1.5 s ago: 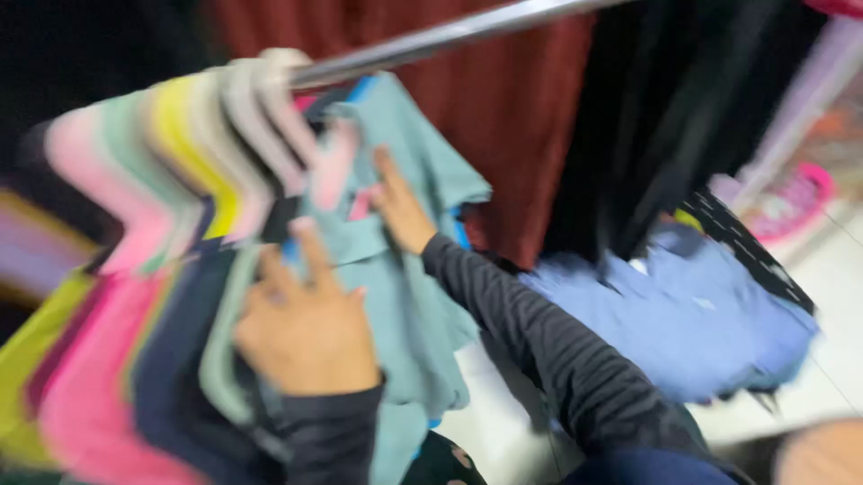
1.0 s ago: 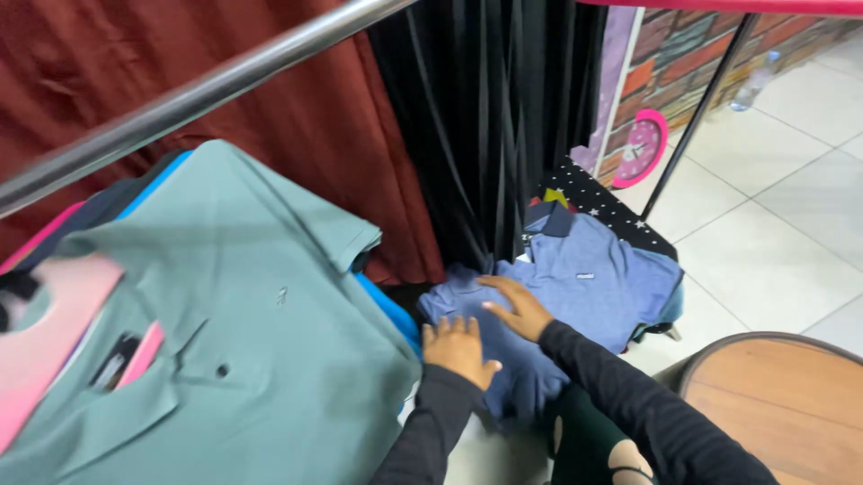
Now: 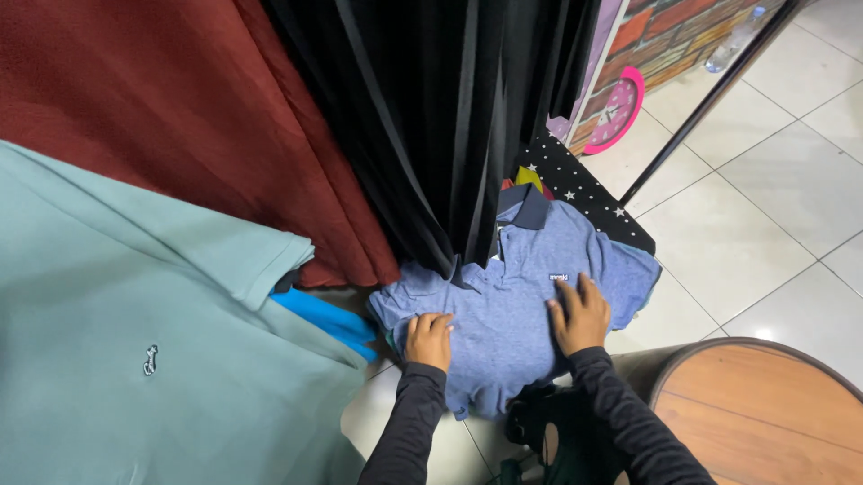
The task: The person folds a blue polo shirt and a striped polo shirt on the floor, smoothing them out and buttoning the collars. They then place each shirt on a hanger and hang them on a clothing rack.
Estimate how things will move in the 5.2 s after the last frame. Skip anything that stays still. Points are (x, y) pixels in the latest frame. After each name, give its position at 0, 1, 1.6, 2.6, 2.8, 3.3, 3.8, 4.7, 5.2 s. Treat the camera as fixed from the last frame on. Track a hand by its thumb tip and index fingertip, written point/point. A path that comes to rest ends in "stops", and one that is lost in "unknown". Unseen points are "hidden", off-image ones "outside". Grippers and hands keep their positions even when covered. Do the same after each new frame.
blue polo shirt with navy collar: (506, 310) (522, 360) (523, 362) (520, 352) (521, 347) (520, 349) (520, 345) (522, 320) (522, 317)
left hand: (455, 325)/(454, 316) (444, 364)/(431, 344) (470, 360)/(450, 348) (457, 300)/(452, 288) (471, 272)/(465, 291) (504, 330)/(510, 313) (514, 338)/(509, 309) (430, 269)/(426, 259) (439, 267)/(433, 253)
right hand: (547, 301)/(556, 281) (599, 310)/(596, 281) (553, 263)/(562, 249) (572, 273)/(568, 255) (576, 274)/(581, 245) (534, 290)/(545, 282) (518, 292)/(523, 289) (629, 252)/(625, 240) (600, 243)/(612, 226)

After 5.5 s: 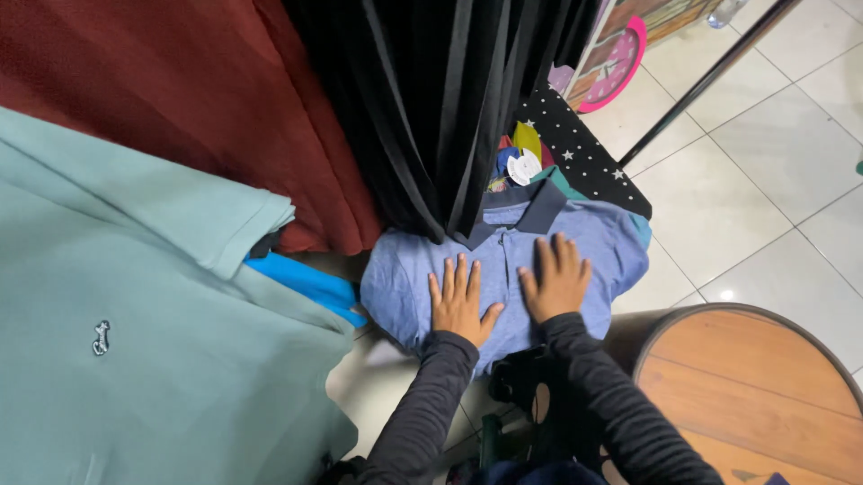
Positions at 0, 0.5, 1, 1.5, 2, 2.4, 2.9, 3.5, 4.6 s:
left hand: (501, 303)/(478, 262) (492, 317)/(459, 273) (490, 321)/(441, 264) (491, 318)/(437, 257) (495, 313)/(439, 251) (492, 313)/(436, 249) (456, 302)/(422, 262) (463, 258)/(436, 242) (503, 310)/(458, 262)
right hand: (520, 269)/(538, 240) (512, 283)/(526, 251) (545, 260)/(570, 232) (524, 238)/(561, 210) (508, 268)/(539, 238) (500, 274)/(527, 244) stops

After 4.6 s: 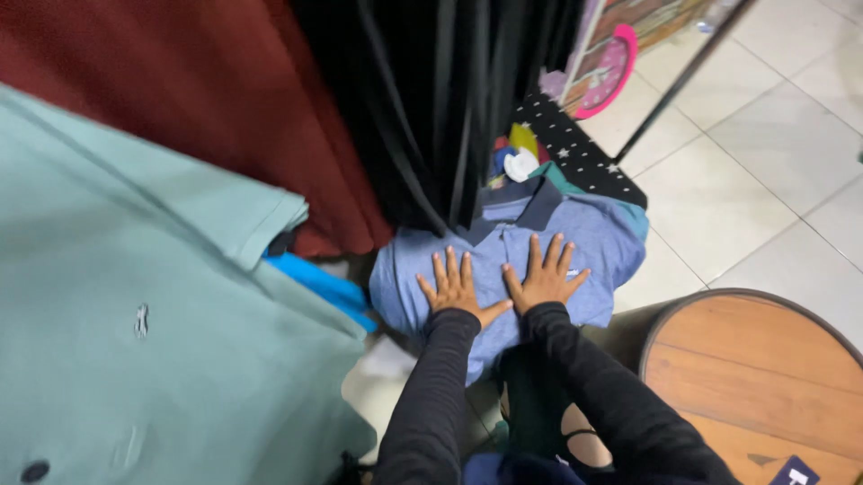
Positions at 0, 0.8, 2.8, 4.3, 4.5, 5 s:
blue polo shirt with navy collar: (496, 276) (511, 296) (550, 371) (506, 291) stops
left hand: (508, 304)/(464, 257) (511, 313)/(465, 264) (328, 380)/(370, 369) (477, 264)/(456, 235) (487, 291)/(468, 244) (461, 283)/(429, 247)
right hand: (507, 267)/(534, 237) (575, 227)/(584, 206) (850, 292)/(847, 280) (506, 240)/(528, 202) (483, 268)/(501, 230) (533, 276)/(564, 242)

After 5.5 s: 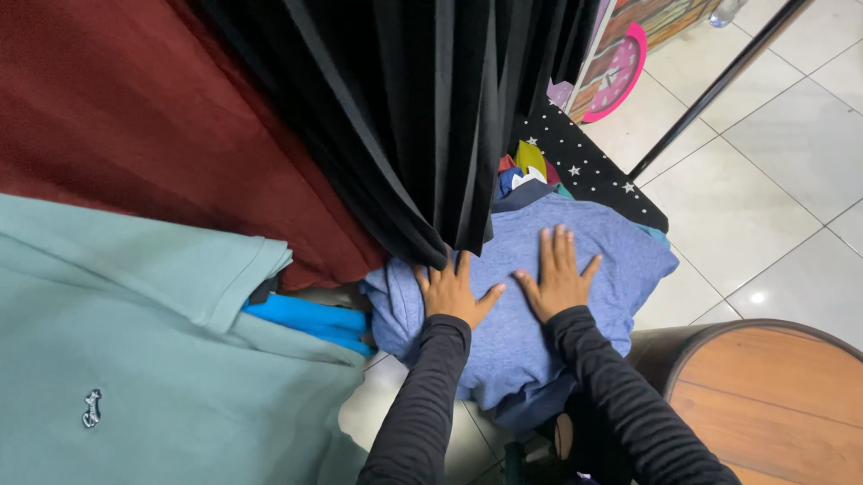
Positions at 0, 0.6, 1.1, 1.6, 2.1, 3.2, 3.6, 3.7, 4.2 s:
blue polo shirt with navy collar: (510, 307) (510, 307) (510, 307) (516, 308) (517, 320) (525, 355) stops
left hand: (502, 289)/(467, 247) (498, 286)/(464, 247) (491, 324)/(458, 277) (450, 260)/(443, 243) (433, 256)/(426, 258) (485, 335)/(449, 296) (542, 246)/(536, 225) (590, 143)/(599, 112) outside
right hand: (517, 269)/(544, 229) (578, 220)/(587, 189) (582, 234)/(574, 226) (590, 223)/(585, 205) (610, 232)/(609, 219) (529, 306)/(548, 271) (696, 192)/(706, 157) outside outside

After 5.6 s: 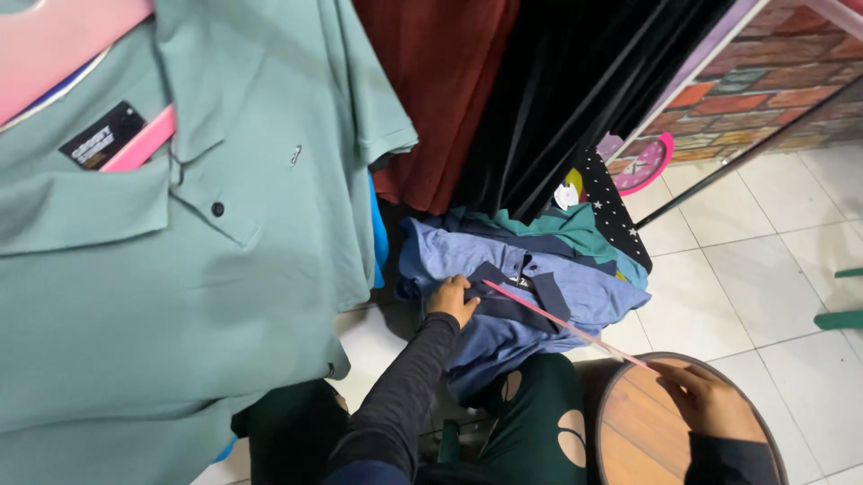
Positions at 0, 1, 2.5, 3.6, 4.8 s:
blue polo shirt with navy collar: (519, 310) (508, 310) (521, 320) (510, 330) (518, 336)
pink plastic hanger: (573, 330) (547, 312) (537, 300) (533, 298) (533, 290)
left hand: (474, 299)/(467, 288) (477, 290)/(473, 287) (523, 288)/(521, 286) (510, 289)/(518, 281) (491, 297)/(506, 282)
right hand: (669, 387)/(657, 367) (626, 345)/(617, 334) (575, 329)/(569, 318) (576, 324)/(574, 313) (623, 322)/(628, 310)

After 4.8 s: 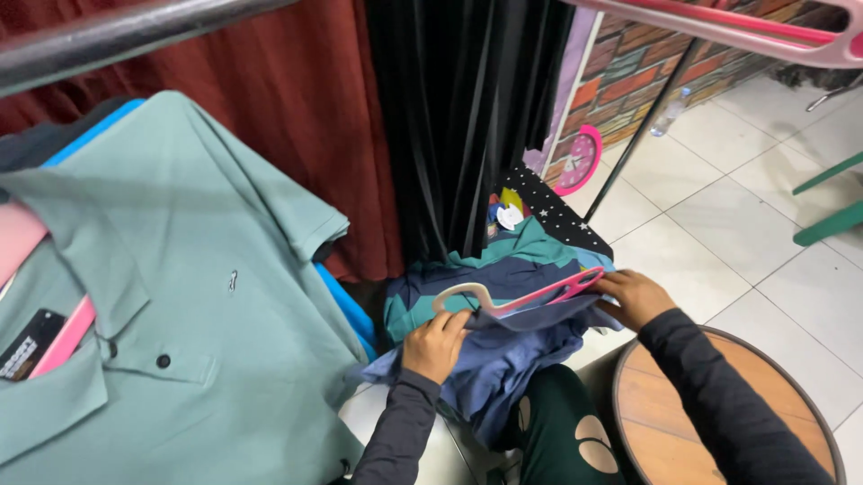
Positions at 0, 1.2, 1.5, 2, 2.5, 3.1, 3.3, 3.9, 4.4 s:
blue polo shirt with navy collar: (506, 357) (492, 367) (489, 380) (486, 376) (501, 364) (510, 382) (505, 354) (504, 327) (507, 302)
pink plastic hanger: (502, 309) (487, 316) (502, 320) (507, 317) (521, 312) (527, 347) (529, 299) (511, 240) (515, 224)
left hand: (463, 332)/(470, 313) (451, 339)/(460, 323) (464, 337)/(477, 321) (453, 332)/(470, 310) (449, 343)/(434, 327) (437, 373)/(430, 360) (439, 314)/(433, 301) (446, 255)/(435, 260) (497, 303)/(490, 270)
right hand: (595, 304)/(595, 291) (575, 289)/(582, 277) (547, 298)/(557, 304) (541, 324)/(566, 301) (572, 307)/(599, 298) (616, 338)/(624, 332) (614, 310)/(629, 301) (564, 255)/(581, 251) (503, 290)/(500, 271)

